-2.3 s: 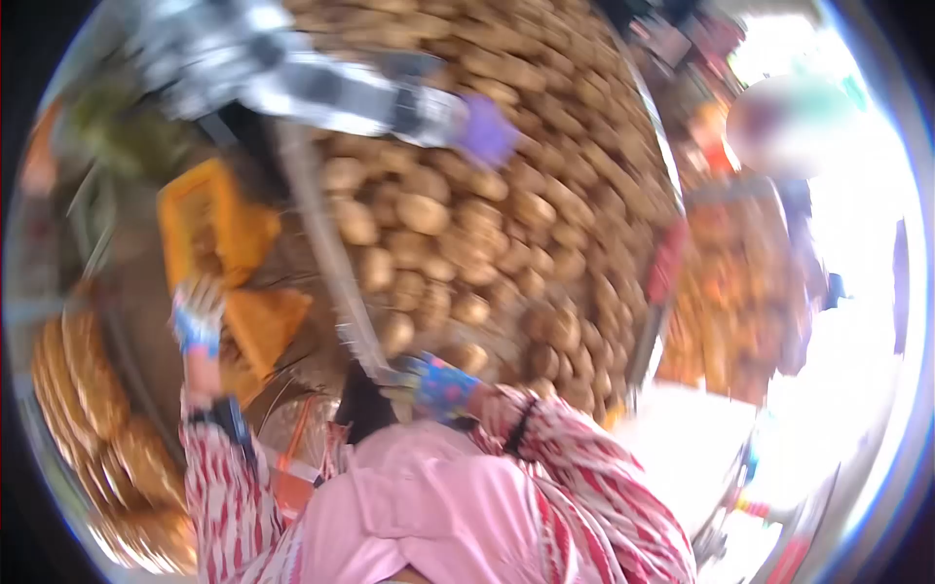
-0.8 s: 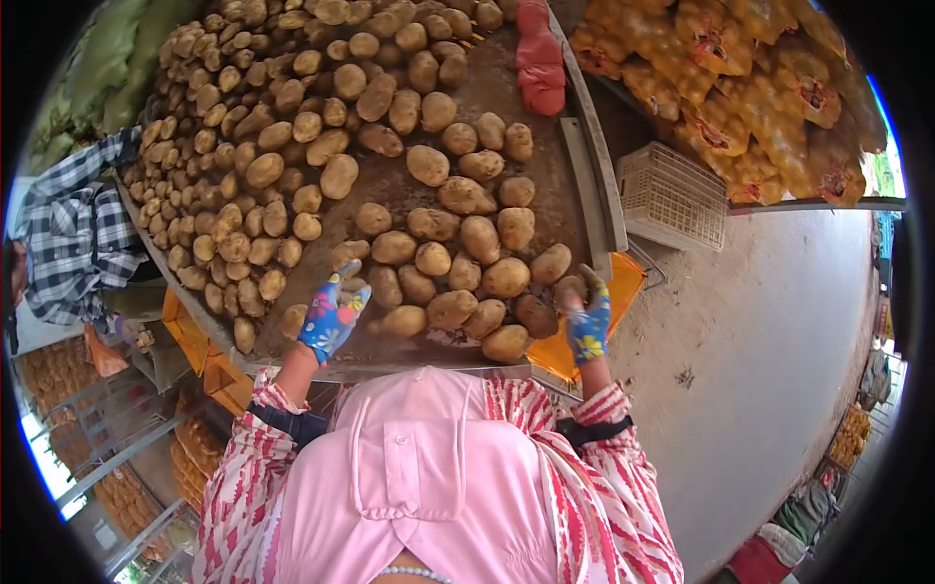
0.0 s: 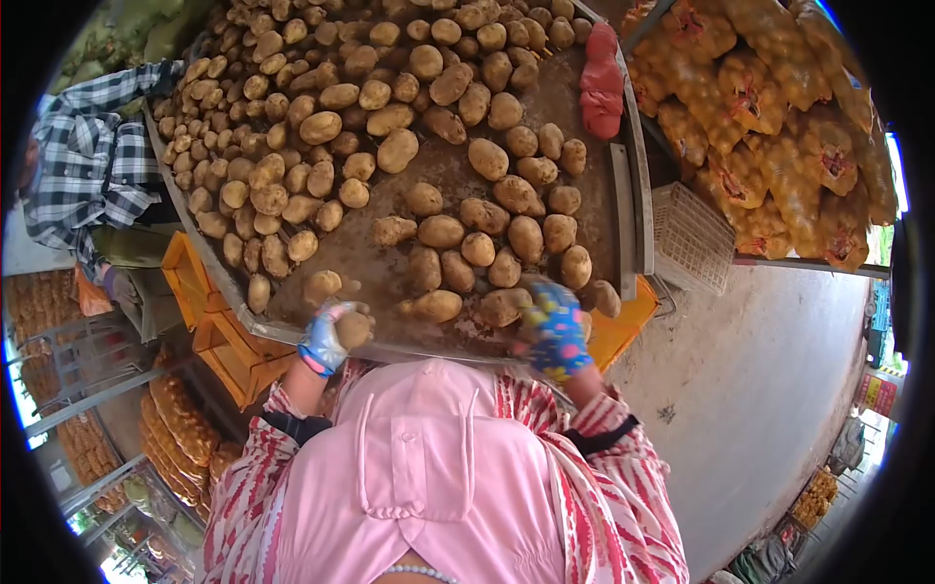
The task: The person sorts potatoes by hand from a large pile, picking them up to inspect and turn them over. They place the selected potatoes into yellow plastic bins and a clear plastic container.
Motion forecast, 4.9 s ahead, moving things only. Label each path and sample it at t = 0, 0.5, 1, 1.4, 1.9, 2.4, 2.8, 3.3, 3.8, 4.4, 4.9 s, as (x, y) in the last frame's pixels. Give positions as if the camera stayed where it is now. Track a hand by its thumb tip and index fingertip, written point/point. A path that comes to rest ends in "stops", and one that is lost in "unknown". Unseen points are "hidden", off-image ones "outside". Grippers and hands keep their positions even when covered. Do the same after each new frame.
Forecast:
small brown potato: (354, 330) (389, 336) (352, 343) (343, 339) (344, 339) (339, 336) (340, 336) (339, 336) (339, 337) stops
large oblong potato: (504, 307) (514, 308) (377, 314) (362, 309) (363, 311) (354, 308) (357, 309) (353, 302) (349, 303) (356, 308) (361, 315)
left hand: (348, 303)/(355, 290) (401, 310)/(413, 276) (349, 305)/(385, 297) (319, 296)/(372, 284) (314, 302)/(371, 288) (319, 292)/(367, 281) (321, 294)/(370, 283) (318, 293)/(369, 284) (319, 293)/(369, 288) (323, 289)/(373, 283) (322, 296)/(370, 291)
right hand: (513, 332)/(518, 295) (550, 290)/(512, 279) (474, 272)/(469, 230) (497, 276)/(475, 259) (516, 287)/(515, 273) (397, 301)/(382, 264) (525, 321)/(529, 291) (507, 286)/(516, 267) (478, 348)/(469, 319) (548, 138)/(567, 116) (519, 239)/(524, 213)

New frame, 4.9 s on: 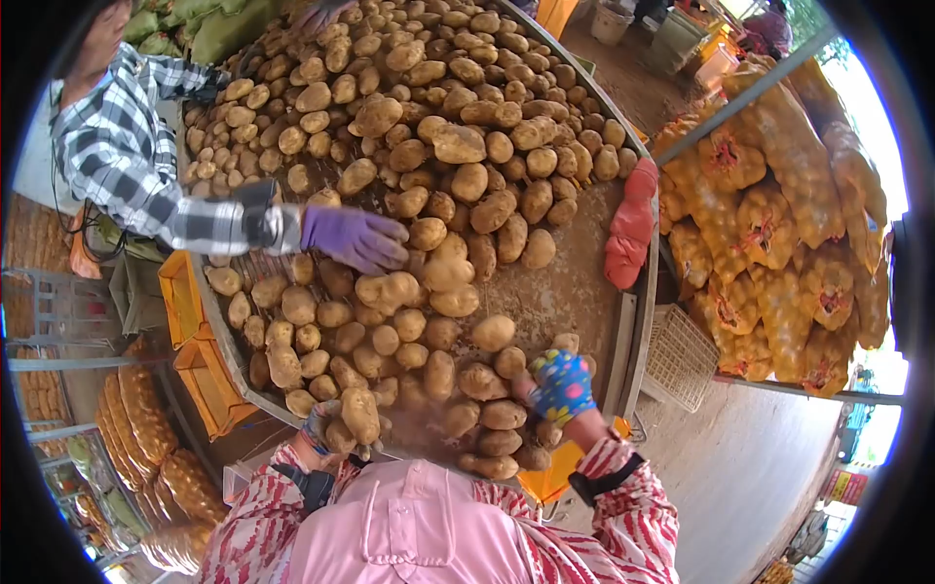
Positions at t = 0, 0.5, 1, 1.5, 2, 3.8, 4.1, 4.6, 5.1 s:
small brown potato: (340, 435) (344, 439) (336, 436) (326, 432) (323, 428) hidden hidden hidden hidden
large oblong potato: (359, 415) (367, 417) (359, 415) (343, 403) (330, 391) (442, 403) (460, 420) (346, 431) (199, 434)
oval potato: hidden hidden (445, 276) (482, 292) (359, 423) (477, 438) (492, 385) (326, 393) (172, 405)
round potato: hidden hidden hidden hidden hidden (396, 459) (374, 428) (276, 454) (208, 466)
left hand: (329, 398)/(374, 400) (339, 406)/(365, 407) (343, 399)/(365, 406) (316, 388)/(363, 396) (328, 400)/(338, 377) (411, 487)/(413, 419) (370, 403)/(392, 395) (259, 425)/(280, 412) (192, 459)/(199, 445)
right hand: (521, 385)/(531, 360) (432, 229)/(442, 193) (497, 342)/(505, 317) (512, 267)/(481, 261) (413, 377)/(410, 353) (430, 450)/(434, 419) (481, 418)/(484, 389) (330, 427)/(341, 384) (180, 379)/(182, 394)

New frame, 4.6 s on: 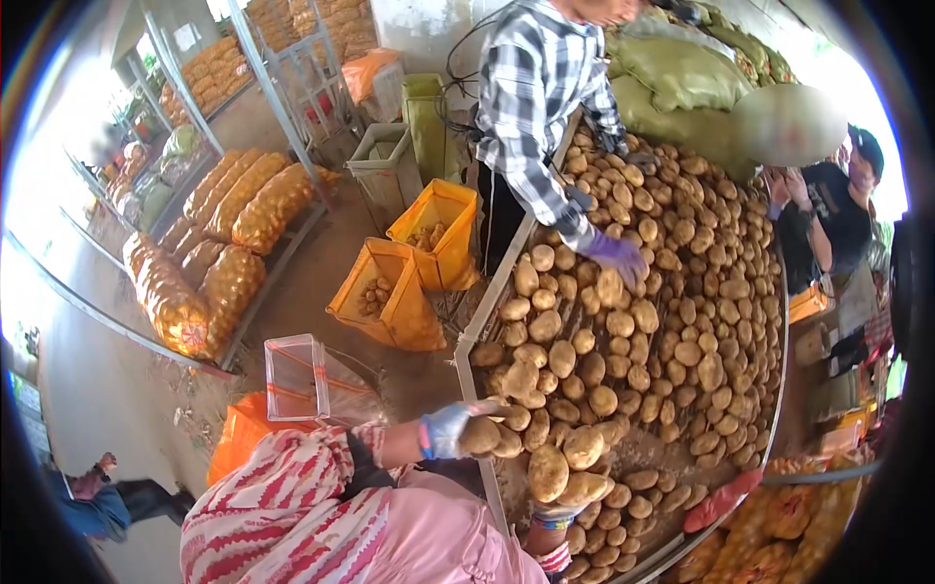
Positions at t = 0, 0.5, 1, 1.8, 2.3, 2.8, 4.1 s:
large oblong potato: (548, 473) (438, 352) hidden hidden hidden hidden hidden
oval potato: (583, 447) (450, 312) hidden hidden hidden hidden hidden
round potato: (478, 435) (353, 349) (331, 270) (351, 274) (351, 314) (354, 302) (501, 420)
left hand: (503, 410)/(521, 418) (345, 327)/(363, 327) (317, 272)/(329, 258) (341, 251)/(362, 254) (345, 296)/(358, 299) (354, 289)/(359, 294) (526, 396)/(538, 421)
right hand: (536, 459)/(588, 449) (496, 317)/(460, 314) (441, 338)/(444, 323) (449, 345)/(451, 339) (448, 341)/(449, 335) (451, 346)/(457, 345) (558, 443)/(599, 422)

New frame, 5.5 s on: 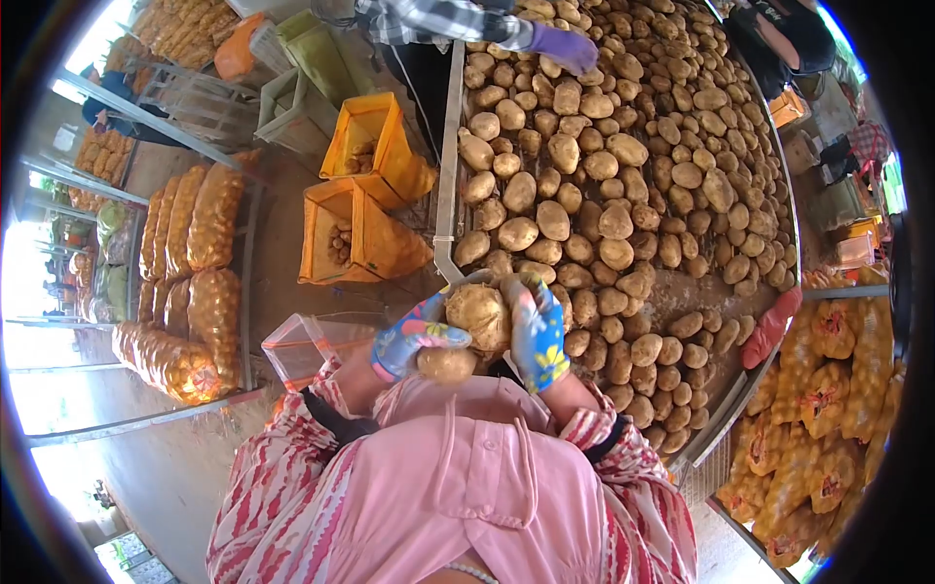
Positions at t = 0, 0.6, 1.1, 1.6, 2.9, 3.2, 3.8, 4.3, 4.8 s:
round potato: (446, 362) (401, 323) (340, 323) hidden hidden hidden hidden hidden hidden
large rough potato: (478, 314) (423, 277) (347, 281) (343, 134) hidden hidden hidden hidden hidden
muddy round potato: hidden hidden hidden hidden hidden hidden (635, 287) (590, 290) (354, 244)
left hand: (463, 338)/(483, 280) (375, 276)/(428, 261) (313, 285)/(339, 259) (327, 149)/(350, 150) (510, 289)/(508, 241) (511, 281)/(517, 242) (613, 293)/(613, 261) (593, 292)/(598, 280) (337, 228)/(339, 233)
right hand: (501, 291)/(495, 277) (483, 285)/(468, 276) (458, 340)/(454, 320) (467, 334)/(462, 320) (604, 310)/(624, 271) (648, 292)/(660, 268) (609, 306)/(664, 282) (584, 326)/(614, 288) (532, 336)/(536, 317)

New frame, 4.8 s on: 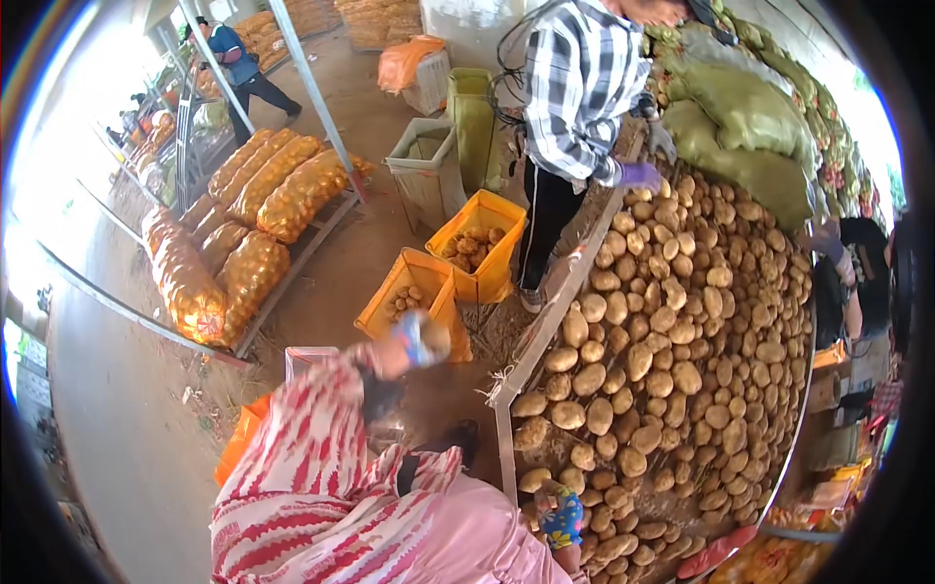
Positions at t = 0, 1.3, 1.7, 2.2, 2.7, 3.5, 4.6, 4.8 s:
handful of small potatoes: hidden hidden hidden (560, 516) (529, 499) (541, 488) (526, 472) (537, 480)
left hand: (426, 316)/(426, 321) (543, 475)/(573, 464) (542, 472)/(570, 460) (589, 484)/(586, 497) (549, 493)/(555, 493) (551, 461)/(572, 486) (531, 443)/(555, 463) (540, 448)/(569, 471)
right hand: (539, 496)/(549, 483) outside (657, 543)/(667, 541) (595, 554)/(614, 541) (600, 537)/(615, 528) (622, 500)/(632, 490) (597, 503)/(604, 486) (601, 501)/(618, 486)

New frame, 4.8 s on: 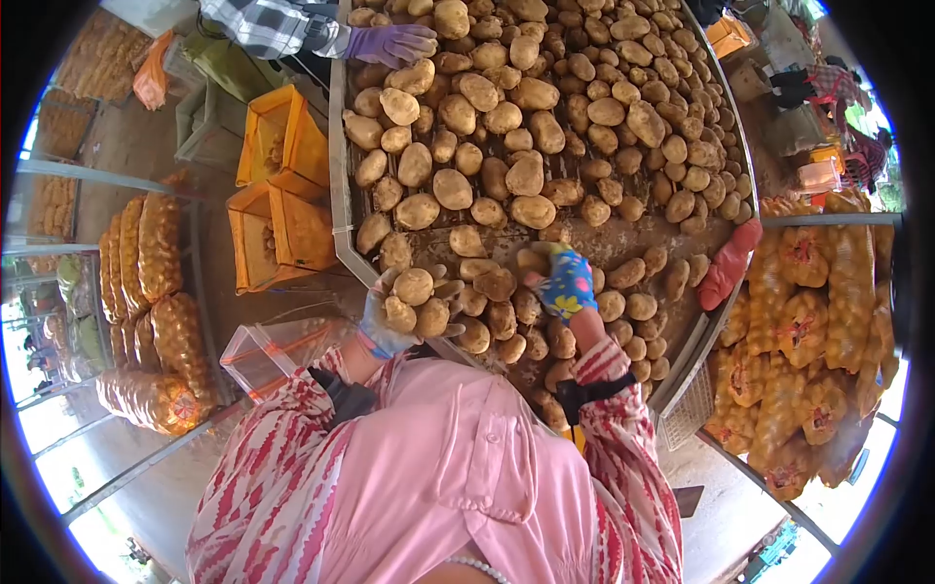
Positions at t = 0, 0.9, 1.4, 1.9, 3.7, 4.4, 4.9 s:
handful of small potatoes: (415, 302) (401, 317) (410, 318) (394, 314) (363, 292) hidden hidden
left hand: (392, 267)/(442, 270) (371, 279)/(424, 273) (415, 306)/(426, 281) (374, 291)/(388, 272) (344, 264)/(359, 274) (316, 242)/(329, 235) (413, 226)/(411, 180)
right hand: (528, 277)/(537, 249) (507, 353)/(525, 331) (487, 316)/(496, 316) (485, 253)/(472, 233) (327, 253)/(328, 242) (408, 273)/(418, 237) (527, 372)/(540, 342)

